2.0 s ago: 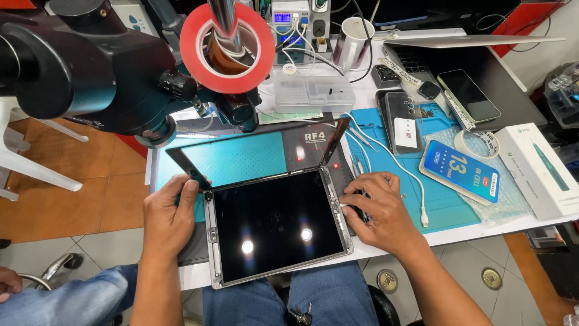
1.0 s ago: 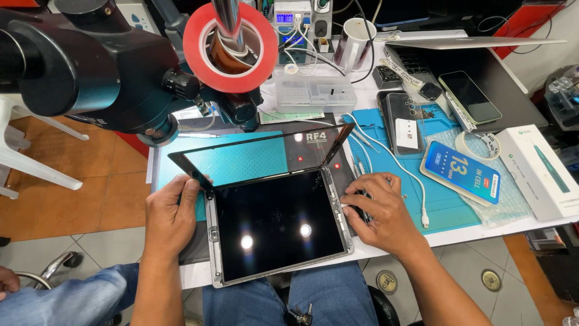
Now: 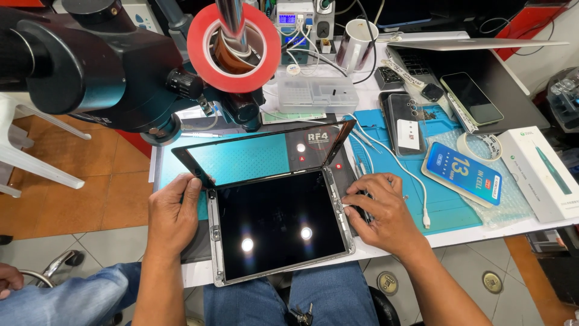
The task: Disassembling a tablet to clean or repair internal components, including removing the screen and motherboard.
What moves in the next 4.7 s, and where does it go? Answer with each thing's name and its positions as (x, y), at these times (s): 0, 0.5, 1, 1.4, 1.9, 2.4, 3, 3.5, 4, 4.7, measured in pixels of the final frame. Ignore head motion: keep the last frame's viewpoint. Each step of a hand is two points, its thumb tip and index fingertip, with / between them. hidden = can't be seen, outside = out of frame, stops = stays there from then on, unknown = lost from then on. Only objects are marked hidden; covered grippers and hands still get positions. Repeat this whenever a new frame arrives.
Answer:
white charging cable: (368, 154) (367, 153) (371, 161) (371, 161) (363, 152) (358, 148) (358, 147) (357, 148) (356, 149) (360, 152)
right hand: (345, 205)/(344, 207) (345, 204)/(344, 206) (489, 38)/outside (439, 28)/(455, 17) (345, 199)/(345, 193) (339, 205)/(340, 202) stops

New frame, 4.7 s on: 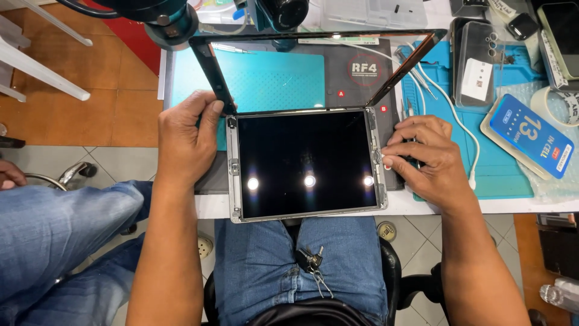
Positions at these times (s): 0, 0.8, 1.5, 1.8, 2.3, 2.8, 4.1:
white charging cable: (421, 94) (438, 92) (451, 95) (461, 94) (485, 36) (454, 49) (454, 49)
slim precision screwdriver: (421, 81) (421, 81) (421, 81) (421, 81) (421, 81) (411, 72) (409, 31)
right hand: (381, 158)/(381, 155) (380, 157)/(385, 158) (383, 158)/(383, 160) (386, 156)/(381, 157) (448, 97)/(444, 90) (418, 79)/(415, 64) (394, 45)/outside

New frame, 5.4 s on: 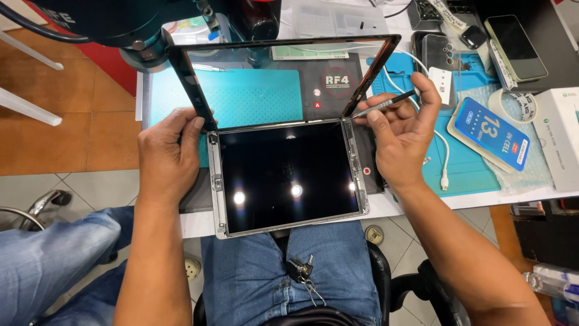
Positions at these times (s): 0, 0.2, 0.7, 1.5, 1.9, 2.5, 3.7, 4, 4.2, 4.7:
slim precision screwdriver: (385, 104) (383, 104) (380, 104) (380, 106) (360, 102) (361, 101) (368, 103) (367, 106) (366, 100) (370, 103)
right hand: (372, 112)/(412, 78) (371, 110)/(410, 80) (370, 111)/(406, 83) (370, 110)/(405, 83) (355, 106)/(377, 73) (368, 97)/(378, 74) (365, 99)/(377, 80) (366, 101)/(375, 82) (369, 97)/(373, 76) (366, 98)/(379, 84)

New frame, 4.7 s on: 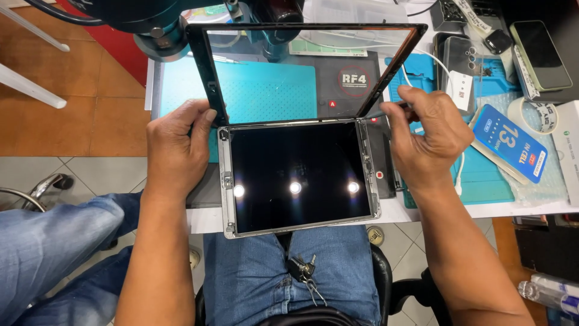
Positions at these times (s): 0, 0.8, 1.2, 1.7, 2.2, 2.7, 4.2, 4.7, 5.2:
black-framed tablet touchscreen glass: (300, 74) (298, 73) (298, 73) (297, 74) (298, 72) (298, 72) (303, 94) (304, 88) (299, 79)
slim precision screwdriver: (396, 108) (393, 107) (393, 105) (393, 104) (390, 106) (389, 106) (397, 66) (423, 69) (421, 161)
left hand: (210, 106)/(225, 110) (209, 108)/(222, 112) (208, 107)/(222, 112) (208, 109)/(223, 111) (208, 109)/(223, 111) (209, 110)/(224, 110) (213, 120)/(224, 110) (212, 116)/(220, 112) (214, 120)/(196, 100)
right hand: (387, 101)/(403, 87) (378, 101)/(396, 83) (380, 103)/(401, 83) (378, 102)/(398, 84) (372, 103)/(393, 85) (370, 103)/(391, 84) (401, 67)/(418, 39) (425, 70)/(447, 44) (423, 163)/(470, 150)

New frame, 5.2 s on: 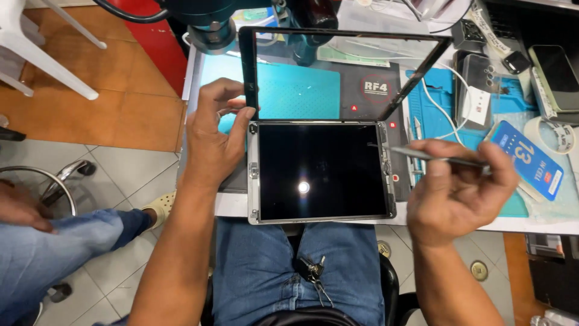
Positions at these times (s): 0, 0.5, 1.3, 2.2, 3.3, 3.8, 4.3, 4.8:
slim precision screwdriver: (441, 158) (311, 124) (303, 120) (299, 120) (443, 208) (438, 208) (434, 213) (430, 212)
left hand: (250, 109)/(238, 88) (268, 125)/(264, 111) (268, 124)/(267, 119) (268, 126)/(266, 121) (244, 101)/(237, 87) (252, 102)/(240, 84) (251, 102)/(240, 82) (251, 102)/(248, 78)
right hand: (442, 161)/(488, 149) (324, 128)/(340, 103) (310, 123)/(327, 98) (307, 123)/(319, 100) (450, 216)/(482, 191) (445, 215)/(472, 192) (408, 215)/(445, 206) (433, 220)/(451, 198)

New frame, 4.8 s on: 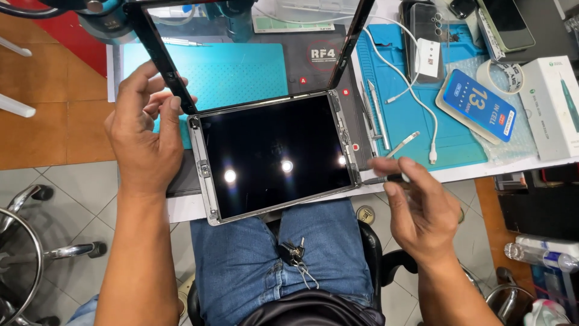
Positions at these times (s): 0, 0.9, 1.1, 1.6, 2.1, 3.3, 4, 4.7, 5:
slim precision screwdriver: (386, 178) (390, 183) (391, 179) (389, 184) (388, 186) (387, 188) (418, 175) (349, 28) (359, 25)
left hand: (172, 93)/(161, 66) (172, 87)/(168, 79) (171, 88)/(167, 77) (171, 88)/(167, 78) (169, 89)/(165, 77) stops
right hand: (392, 186)/(404, 161) (369, 186)/(402, 173) (372, 183)/(402, 167) (367, 185)/(402, 175) (367, 183)/(399, 177) (367, 185)/(401, 179) (409, 174)/(450, 167) (353, 30)/outside (362, 19)/outside

